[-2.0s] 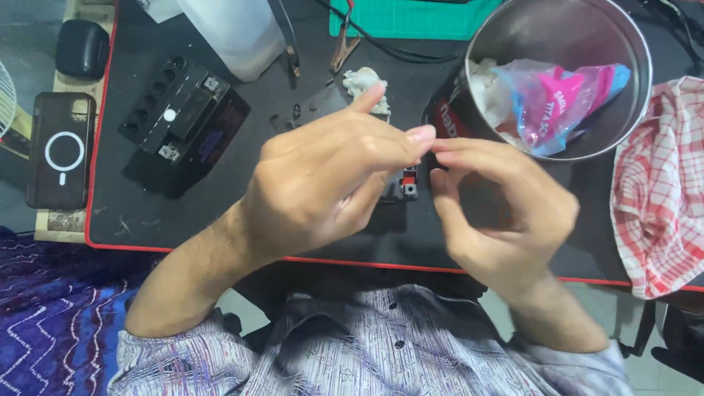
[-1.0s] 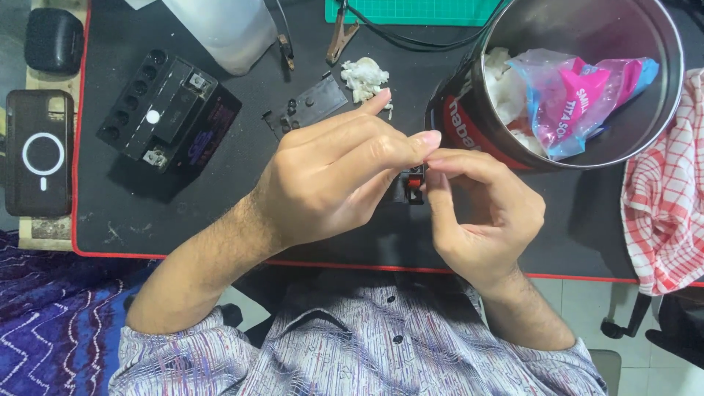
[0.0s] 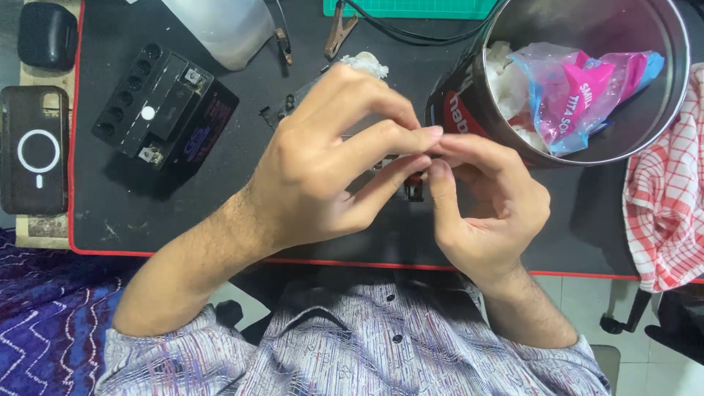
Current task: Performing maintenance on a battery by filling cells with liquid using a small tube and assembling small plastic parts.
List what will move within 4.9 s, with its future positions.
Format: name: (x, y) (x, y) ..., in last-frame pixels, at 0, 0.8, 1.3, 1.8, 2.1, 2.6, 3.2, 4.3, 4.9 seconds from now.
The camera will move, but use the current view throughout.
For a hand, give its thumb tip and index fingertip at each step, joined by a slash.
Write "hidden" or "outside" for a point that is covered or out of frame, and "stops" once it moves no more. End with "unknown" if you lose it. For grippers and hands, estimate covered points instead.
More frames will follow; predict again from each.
small clear plastic syringe: hidden hidden hidden hidden (480, 110) hidden hidden (460, 113) (465, 121)
left hand: (426, 151)/(435, 136) (424, 98)/(404, 145) (445, 88)/(420, 131) (450, 36)/(436, 98) (434, 48)/(440, 89) (442, 60)/(440, 85) (452, 82)/(416, 123) (480, 89)/(434, 122) (476, 97)/(431, 132)
right hand: (438, 159)/(448, 140) (422, 143)/(429, 204) (427, 144)/(438, 185) (422, 148)/(448, 196) (427, 150)/(434, 183) (428, 148)/(430, 185) (429, 150)/(425, 185) (436, 147)/(414, 156) (434, 151)/(409, 130)

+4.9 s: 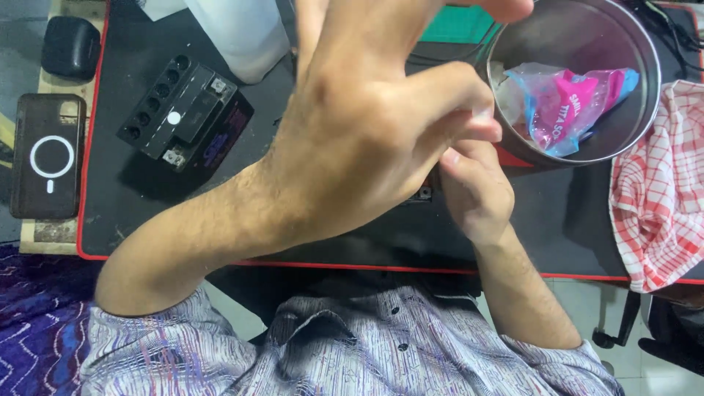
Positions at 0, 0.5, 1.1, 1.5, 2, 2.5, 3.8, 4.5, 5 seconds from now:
small clear plastic syringe: (480, 119) (466, 131) (467, 128) (470, 132) (473, 140) (471, 125) (471, 120) (502, 117) (524, 195)
left hand: (495, 93)/(459, 120) (477, 94)/(431, 128) (473, 95)/(428, 128) (474, 96)/(425, 122) (472, 88)/(428, 122) (475, 99)/(419, 130) (475, 95)/(455, 127) (530, 120)/(484, 132) (593, 197)/(553, 195)
right hand: (446, 151)/(423, 132) (446, 156)/(430, 160) (446, 160)/(426, 158) (445, 166)/(439, 160) (443, 167)/(432, 168) (445, 159)/(425, 153) (442, 152)/(419, 142) (456, 156)/(428, 147) (495, 193)/(477, 180)

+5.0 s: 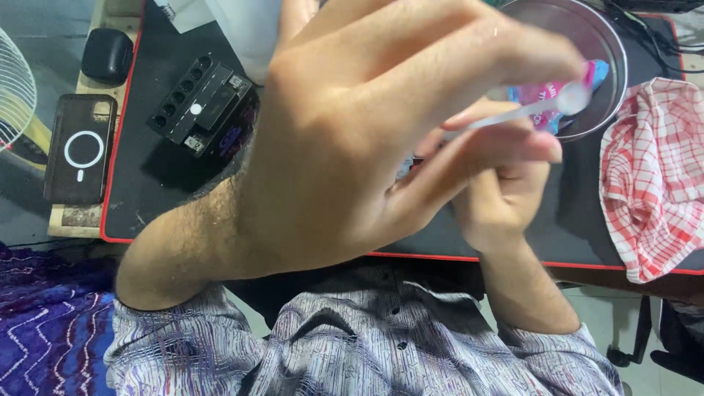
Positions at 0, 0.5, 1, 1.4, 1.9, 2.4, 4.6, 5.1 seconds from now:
small clear plastic syringe: (484, 122) (645, 41) outside outside (649, 18) (642, 23) (601, 31) (621, 57)
left hand: (519, 90)/(494, 97) (574, 118)/(553, 78) (701, 60)/outside (699, 38)/outside (652, 73)/outside (588, 105)/outside (586, 26)/(578, 33) (588, 38)/(582, 54)
right hand: (468, 137)/(454, 129) outside outside outside outside/(613, 28) outside/(648, 5) (641, 47)/(646, 44) unknown

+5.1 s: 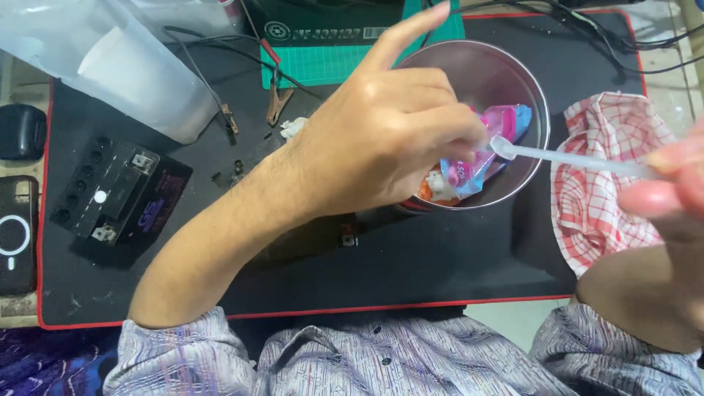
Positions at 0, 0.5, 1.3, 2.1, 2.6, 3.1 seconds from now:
small clear plastic syringe: (508, 150) (463, 151) (492, 167) (490, 174) (451, 190) hidden
left hand: (474, 126)/(467, 146) (450, 129)/(453, 147) (447, 130)/(472, 147) (454, 140)/(468, 164) (439, 203)/(450, 180) (328, 204)/(318, 206)

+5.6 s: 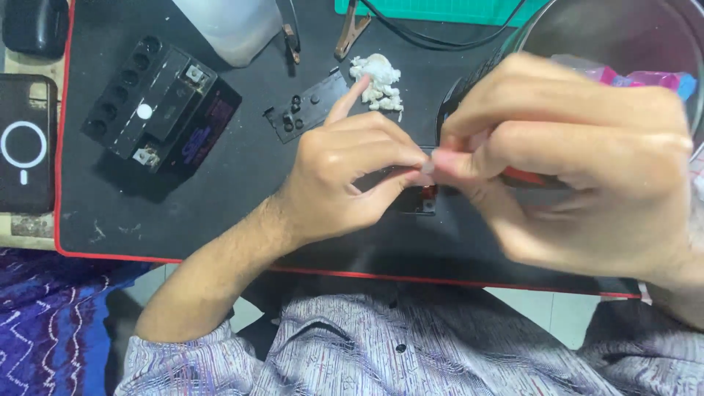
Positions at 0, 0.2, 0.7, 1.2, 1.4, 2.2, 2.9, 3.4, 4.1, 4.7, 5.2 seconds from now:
small clear plastic syringe: (427, 167) (429, 170) (442, 175) (443, 173) (445, 172) (441, 175) (442, 172) (439, 177) (445, 174) (446, 172) (441, 180)

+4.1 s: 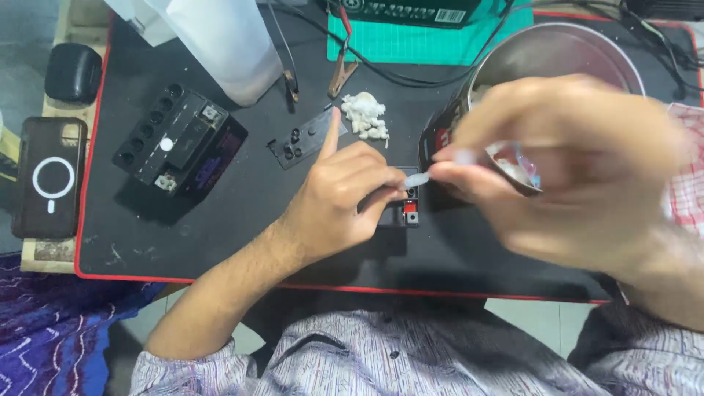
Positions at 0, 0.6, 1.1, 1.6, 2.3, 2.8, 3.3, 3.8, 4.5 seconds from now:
small clear plastic syringe: (416, 180) (417, 179) (413, 185) (414, 185) (413, 186) (443, 203) (481, 328) (612, 361) outside
left hand: (402, 185)/(398, 188) (403, 188)/(398, 188) (403, 191)/(398, 191) (402, 191)/(398, 192) (403, 192)/(396, 193) (421, 205)/(422, 200) (483, 350)/(502, 311) (492, 350)/(498, 334) (554, 316)/(557, 320)
right hand: (430, 170)/(531, 188) (439, 164)/(524, 192) (438, 168)/(514, 184) (429, 169)/(537, 202) (433, 182)/(523, 220) (609, 256)/(587, 202) (482, 311)/(471, 308) (660, 385)/(655, 395) outside

